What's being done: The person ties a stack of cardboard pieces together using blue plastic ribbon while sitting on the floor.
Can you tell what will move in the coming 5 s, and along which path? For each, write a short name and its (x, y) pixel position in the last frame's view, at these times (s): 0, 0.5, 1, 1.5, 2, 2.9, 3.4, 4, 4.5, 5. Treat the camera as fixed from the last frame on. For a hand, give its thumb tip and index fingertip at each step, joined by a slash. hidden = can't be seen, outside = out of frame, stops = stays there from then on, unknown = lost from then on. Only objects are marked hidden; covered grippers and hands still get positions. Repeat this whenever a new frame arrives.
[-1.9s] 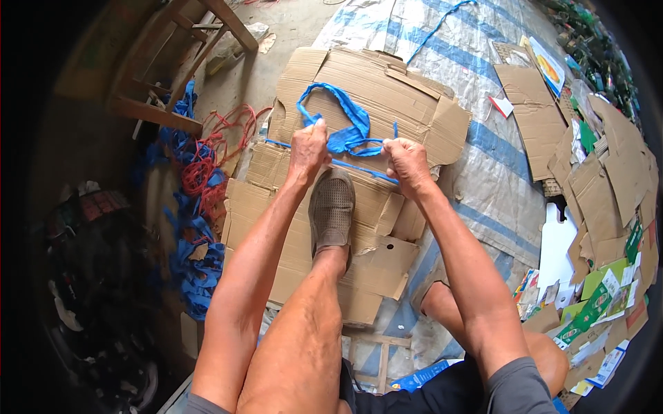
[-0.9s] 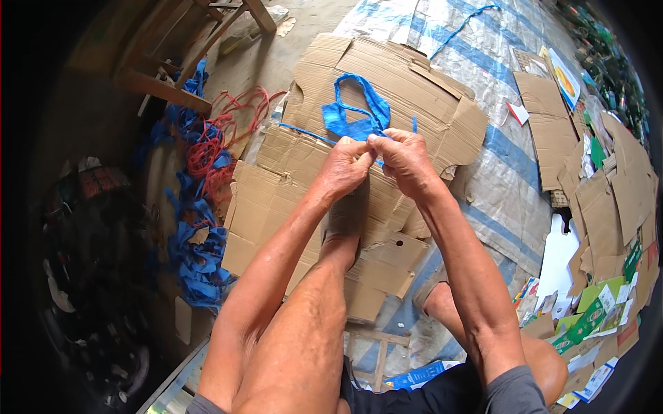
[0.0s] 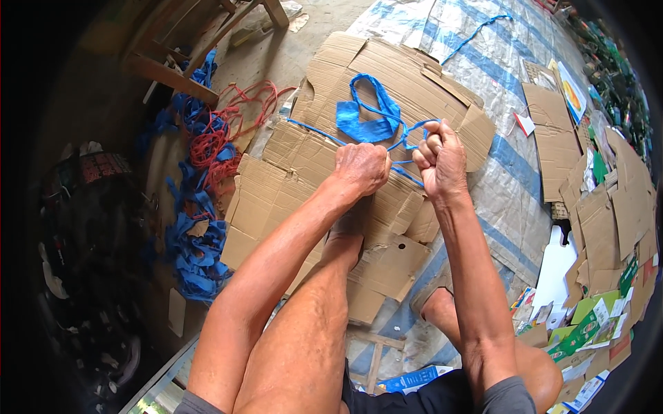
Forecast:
blue plastic ribbon: (378, 128) (366, 125) (375, 128) (375, 141) (384, 155) (379, 148) stops
left hand: (389, 157)/(372, 166) (388, 171)/(378, 169) (382, 164)/(375, 163) (381, 161)/(372, 169) (380, 162)/(375, 168) (379, 152)/(370, 154) (374, 151)/(369, 154) (376, 151)/(365, 153) (366, 154)/(356, 154) (363, 152)/(356, 151)
right hand: (444, 120)/(430, 128) (390, 111)/(378, 125) (300, 157)/(308, 139) (395, 164)/(401, 166) (406, 194)/(414, 198) (386, 157)/(378, 155) (382, 154)/(377, 155) (386, 148)/(383, 148) (399, 155)/(398, 155) (397, 156)/(397, 154)

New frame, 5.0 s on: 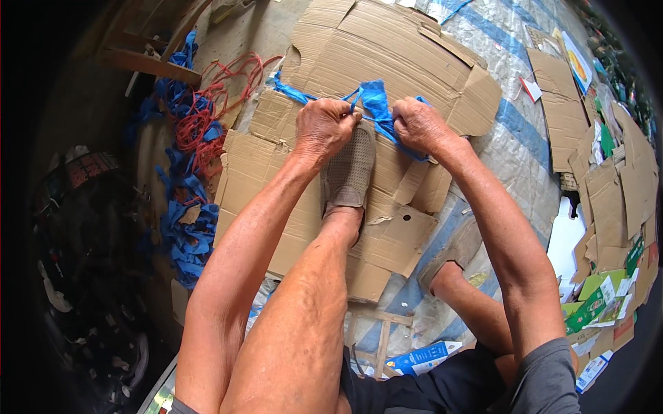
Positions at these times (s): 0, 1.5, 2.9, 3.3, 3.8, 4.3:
blue plastic ribbon: (375, 109) (383, 110) (411, 128) stops
blue plastic ribbon: (456, 10) (456, 10) (456, 10) (456, 10) (287, 268) (278, 282)
left hand: (360, 116)/(352, 116) (360, 116)/(354, 117) (309, 226)/(304, 212) (335, 299)/(332, 276) (307, 295)/(301, 283) (298, 297)/(294, 282)
right hand: (398, 120)/(397, 118) (395, 122)/(399, 120) (466, 130)/(468, 142) (525, 197)/(525, 182) (579, 319)/(577, 312) (580, 306)/(577, 303)

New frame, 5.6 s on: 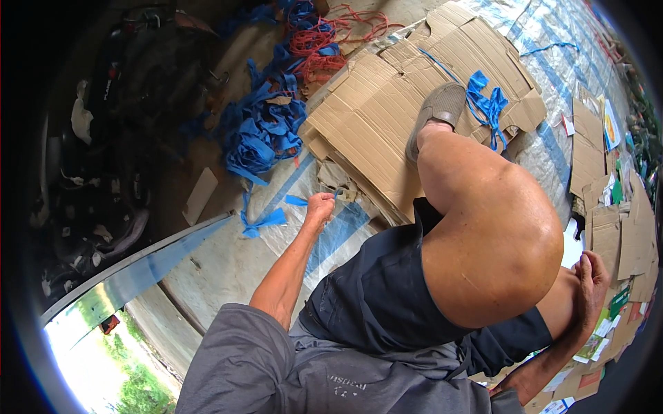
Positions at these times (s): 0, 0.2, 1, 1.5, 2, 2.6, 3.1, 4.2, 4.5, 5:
blue plastic ribbon: (309, 202) (310, 203) (335, 204) (350, 203) (565, 57) (565, 58) (583, 68) (378, 165) (399, 163) (396, 144)
left hand: (333, 199)/(334, 197) (335, 199)/(337, 200) (336, 188)/(336, 194) (352, 175)/(352, 182) (355, 140)/(352, 149) (364, 118)/(361, 127) (380, 115)/(377, 125) (412, 125)/(418, 131) (430, 125)/(437, 131) (440, 156)/(457, 159)
right hand: (585, 257)/(581, 254) (584, 257)/(580, 254) (585, 261)/(582, 258) (586, 285)/(593, 277) (565, 304)/(580, 296) (529, 303)/(529, 296) (460, 323)/(459, 322) (605, 281)/(605, 269) (537, 230)/(541, 209) (449, 195)/(456, 178)

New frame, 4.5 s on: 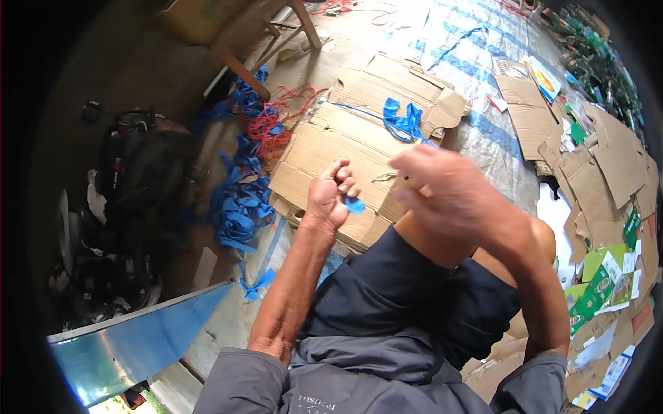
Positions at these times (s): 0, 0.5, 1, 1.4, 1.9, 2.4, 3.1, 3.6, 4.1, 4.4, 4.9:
blue plastic ribbon: (353, 204) (335, 192) (336, 191) (341, 186) (336, 189) (471, 44) (349, 153) (349, 161) (344, 172) (344, 175) (435, 61)
left hand: (338, 161)/(345, 163) (348, 179)/(361, 176) (347, 180)/(362, 174) (338, 181)/(352, 174) (331, 197)/(338, 194) (336, 197)/(337, 207) (334, 166)/(328, 178) (350, 179)/(335, 183) (348, 187)/(334, 190) stops
right hand: (410, 188)/(409, 172) (359, 203)/(362, 189) (358, 183)/(368, 182) (352, 199)/(354, 189) (350, 198)/(353, 189) (355, 170)/(353, 170) (481, 133)/(482, 133) (448, 88)/(447, 84) (429, 77)/(425, 73) (423, 81)/(421, 79) (418, 81)/(419, 81)

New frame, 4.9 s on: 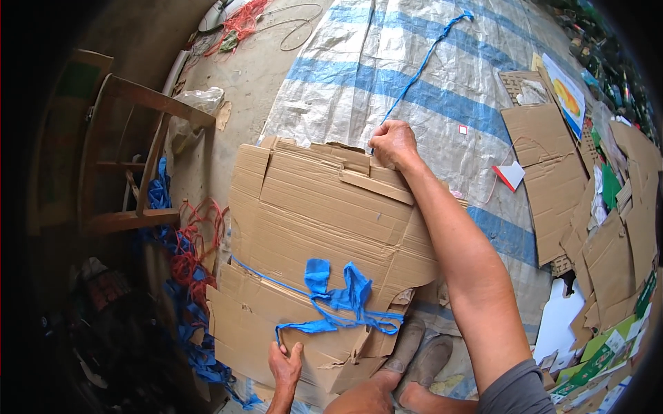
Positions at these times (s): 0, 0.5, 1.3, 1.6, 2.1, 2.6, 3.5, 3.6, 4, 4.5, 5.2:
stack of flattened cardboard: (321, 264) (321, 264) (321, 264) (321, 264) (312, 268) (371, 288) (439, 299) (441, 298) (434, 296) stops
blue plastic ribbon: (399, 100) (403, 102) (400, 84) (417, 89) (294, 351) outside (330, 347) (369, 331) (420, 332) (467, 307) (455, 313)
left hand: (301, 346)/(286, 354) (301, 345)/(286, 353) (301, 340)/(287, 348) (300, 333)/(287, 342) (293, 330)/(278, 336) (229, 369)/(240, 383) (285, 328)/(301, 346) (307, 308)/(319, 330) (387, 289)/(386, 309) (457, 324)/(466, 305) (443, 320)/(447, 313)
right hand: (375, 142)/(377, 140) (372, 140)/(374, 147) (343, 101)/(341, 116) (344, 117)/(340, 131) (393, 183)/(370, 199) (593, 354)/(565, 368) (543, 374)/(533, 377) (541, 375)/(531, 378) (568, 359)/(555, 359) (459, 336)/(461, 337) (466, 329)/(465, 324)

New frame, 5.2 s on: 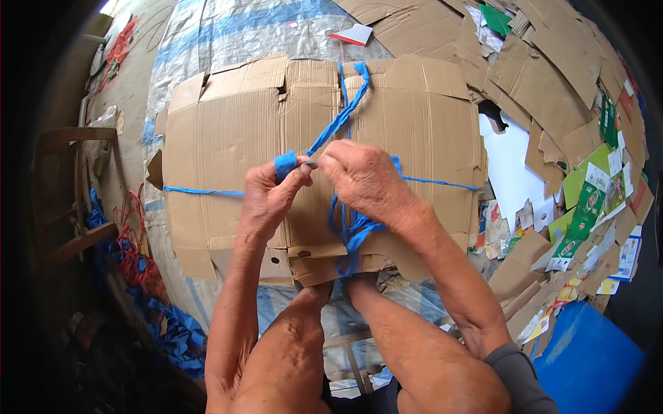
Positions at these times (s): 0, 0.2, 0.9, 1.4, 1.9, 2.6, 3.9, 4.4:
blue plastic ribbon: (311, 153) (303, 152) (315, 141) (325, 146) (329, 147) (328, 149) (355, 164) (391, 174)
left hand: (307, 169)/(312, 164) (304, 165)/(308, 160) (323, 159)/(320, 157) (339, 166)/(330, 170) (344, 163)/(333, 173) (337, 165)/(333, 172) (343, 173)/(339, 174) (344, 177)/(339, 179)
right hand: (326, 160)/(330, 161) (355, 148)/(363, 150) (353, 151)/(360, 164) (338, 150)/(347, 161) (351, 144)/(357, 151) (349, 168)/(335, 166) (399, 190)/(410, 201) (469, 206)/(477, 221)

